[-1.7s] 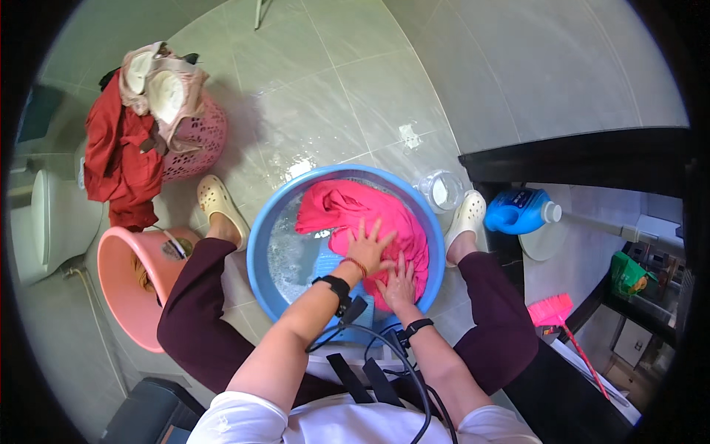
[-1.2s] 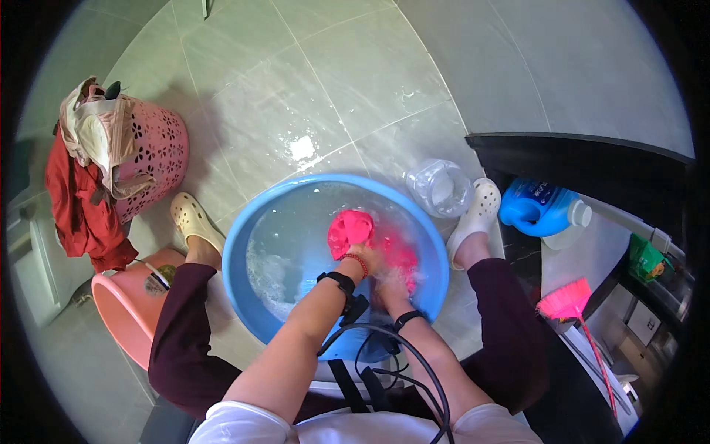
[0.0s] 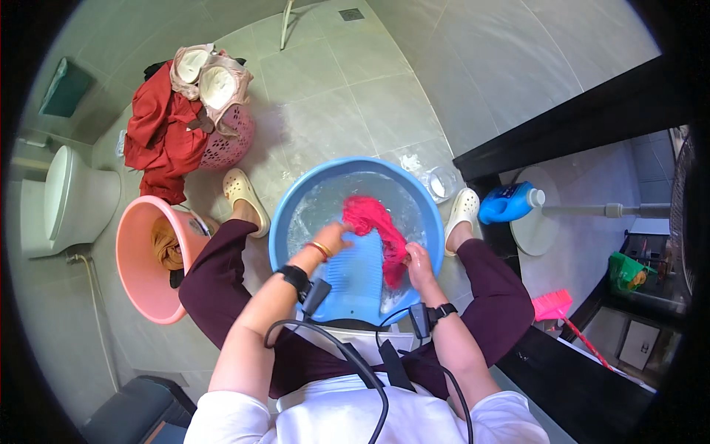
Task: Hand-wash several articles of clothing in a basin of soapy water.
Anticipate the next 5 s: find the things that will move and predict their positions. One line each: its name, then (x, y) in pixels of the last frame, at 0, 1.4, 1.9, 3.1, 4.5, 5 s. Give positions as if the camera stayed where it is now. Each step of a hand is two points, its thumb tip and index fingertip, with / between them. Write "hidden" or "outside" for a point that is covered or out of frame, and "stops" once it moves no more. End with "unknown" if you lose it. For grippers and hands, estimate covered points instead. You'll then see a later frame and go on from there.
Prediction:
bright pink garment: (379, 228) (371, 214) (371, 214) (392, 226) (400, 233) (400, 230)
beige bra: (211, 80) (295, 189) (316, 227) (314, 239) (303, 241) (303, 241)
left hand: (351, 244)/(353, 228) (318, 224)/(332, 203) (288, 228)/(274, 212) (316, 248)/(308, 241) (271, 174)/(268, 164) (244, 108)/(242, 104)
right hand: (405, 248)/(401, 250) (393, 223)/(381, 221) (356, 241)/(356, 233) (398, 265)/(400, 260) (399, 266)/(400, 261) (399, 240)/(400, 234)

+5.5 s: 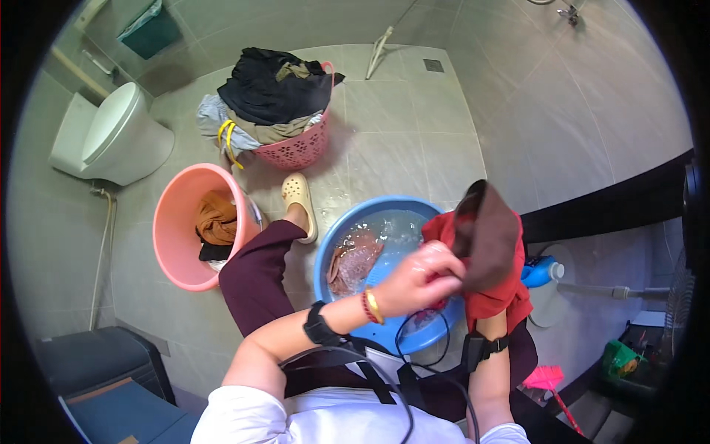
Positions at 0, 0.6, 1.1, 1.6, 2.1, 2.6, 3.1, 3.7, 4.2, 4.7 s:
bright pink garment: (427, 311) (427, 311) (427, 311) (427, 311) (427, 311) (427, 311) (415, 294) (424, 283) (432, 284) (429, 266)
dark red garment with brown collar: (484, 255) (400, 253) (400, 251) (390, 258) (399, 240) (395, 254) (391, 243) (369, 250) (381, 246) (354, 255)
left hand: (454, 285)/(455, 277) (371, 302)/(395, 273) (368, 264)/(371, 243) (372, 253)/(365, 250) (366, 241)/(360, 228) (388, 257)/(386, 244) (373, 227)/(374, 229) (345, 271)/(341, 264) (366, 255)/(371, 240) (360, 275)/(345, 272)
right hand: (470, 273)/(473, 250) (409, 316)/(405, 286) (406, 274)/(397, 253) (400, 264)/(399, 263) (433, 247)/(439, 231) (400, 260)/(407, 256) (423, 256)/(423, 254) (420, 319)/(424, 301) (419, 311)/(420, 298) (428, 293)/(429, 285)

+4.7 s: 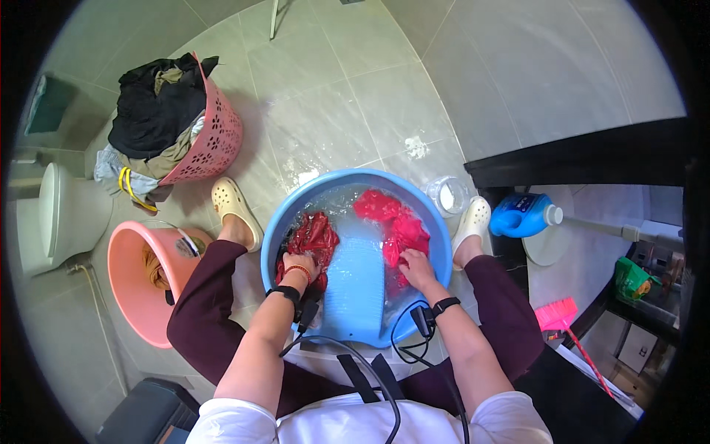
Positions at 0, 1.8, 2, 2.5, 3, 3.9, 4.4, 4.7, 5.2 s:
bright pink garment: (399, 228) (394, 230) (397, 241) (404, 259) (398, 79) stops
dark red garment with brown collar: (311, 242) (300, 276) (303, 267) (302, 271) (321, 123) stops
blue washboard basin: (356, 258) (356, 258) (356, 258) (355, 257) (353, 255) (372, 108) (369, 95) stops
left hand: (321, 264)/(306, 264) (313, 323)/(308, 315) (312, 306)/(311, 300) (320, 308)/(307, 298) (305, 302)/(286, 306) (336, 170)/(331, 170) (317, 176)/(302, 163) (260, 184)/(260, 173) (278, 160)/(282, 145)
right hand: (402, 265)/(402, 255) (398, 260)/(395, 238) (394, 288)/(399, 264) (400, 298)/(407, 280) (399, 314)/(399, 312) (490, 58)/(496, 35) unknown

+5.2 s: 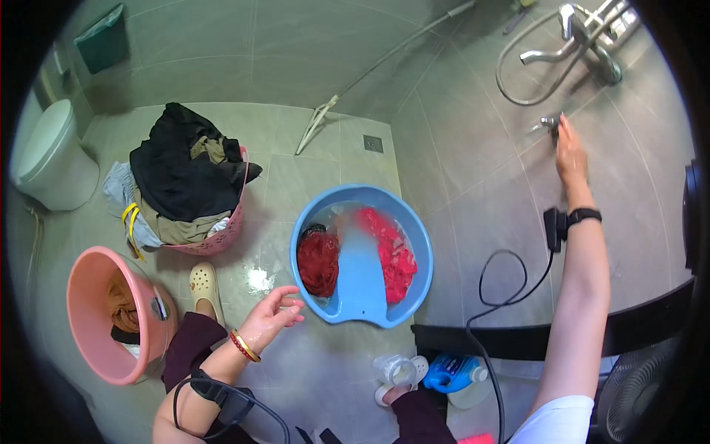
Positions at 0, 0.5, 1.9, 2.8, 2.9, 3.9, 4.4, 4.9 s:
black garment: (186, 166) (186, 166) (193, 163) (188, 171) (194, 172) (205, 174) stops
left hand: (296, 308)/(296, 292) (306, 312)/(310, 297) (197, 258)/(200, 251) (215, 262)/(218, 256) (217, 263)/(221, 257) (305, 291)/(310, 290) (315, 300)/(317, 297) (327, 313)/(330, 312)
right hand: (559, 136)/(559, 122) (545, 145)/(553, 126) (213, 206)/(231, 187) (247, 202)/(249, 201) (257, 214)/(258, 214) (364, 337)/(360, 334) (367, 337)/(373, 325) (369, 355)/(376, 339)

